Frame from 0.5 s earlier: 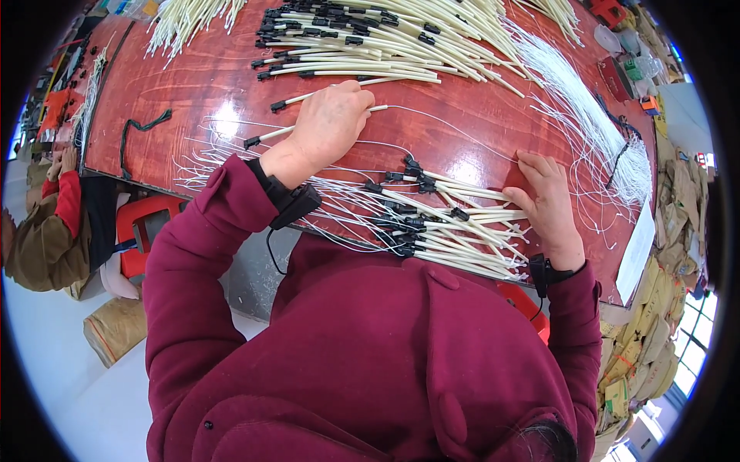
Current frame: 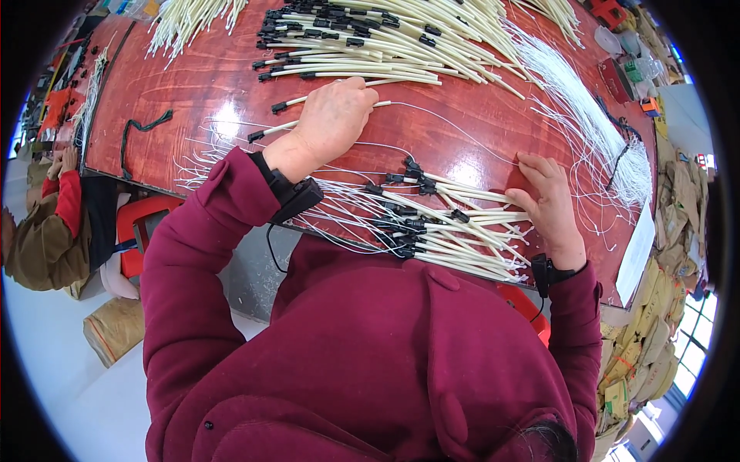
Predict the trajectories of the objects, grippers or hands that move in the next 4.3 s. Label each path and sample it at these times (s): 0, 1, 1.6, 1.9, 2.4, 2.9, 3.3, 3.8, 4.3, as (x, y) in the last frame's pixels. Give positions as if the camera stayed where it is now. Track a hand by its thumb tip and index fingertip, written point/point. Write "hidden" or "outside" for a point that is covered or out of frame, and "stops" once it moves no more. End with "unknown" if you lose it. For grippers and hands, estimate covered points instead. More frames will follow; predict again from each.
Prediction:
cream tube with black connector: (319, 117) (325, 105) (337, 107) (324, 109) (325, 104) (327, 102) (331, 100) (325, 111) (325, 111)
left hand: (369, 106)/(365, 106) (373, 103)/(372, 100) (381, 100)/(394, 91) (365, 100)/(379, 92) (370, 97)/(378, 92) (373, 93)/(385, 86) (375, 93)/(387, 86) (402, 97)/(399, 88) (397, 98)/(393, 92)

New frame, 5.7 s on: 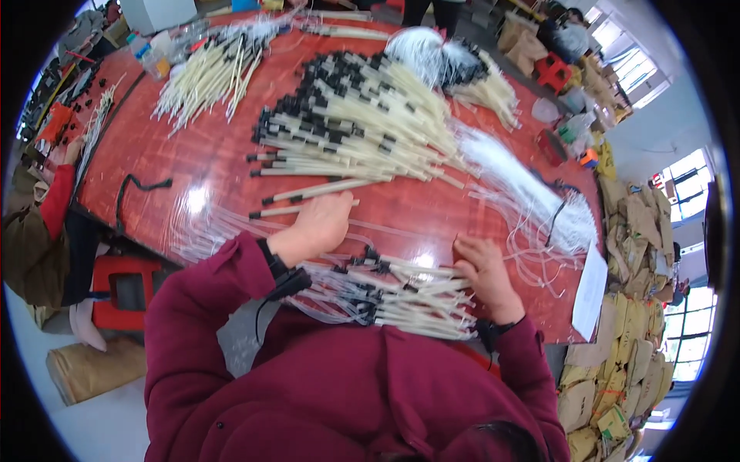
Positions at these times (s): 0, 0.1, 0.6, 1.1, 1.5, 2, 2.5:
cream tube with black connector: (302, 208) (302, 208) (302, 208) (302, 208) (302, 208) (252, 207) (262, 216)
thin white string: (400, 232) (400, 232) (388, 246) (392, 235) (396, 236) (386, 233) (386, 232)
left hand: (343, 211)/(341, 210) (338, 211)/(335, 211) (328, 215)/(328, 207) (327, 213)/(326, 204) (340, 198)/(336, 188) (292, 204)/(293, 200) (299, 215)/(301, 210)

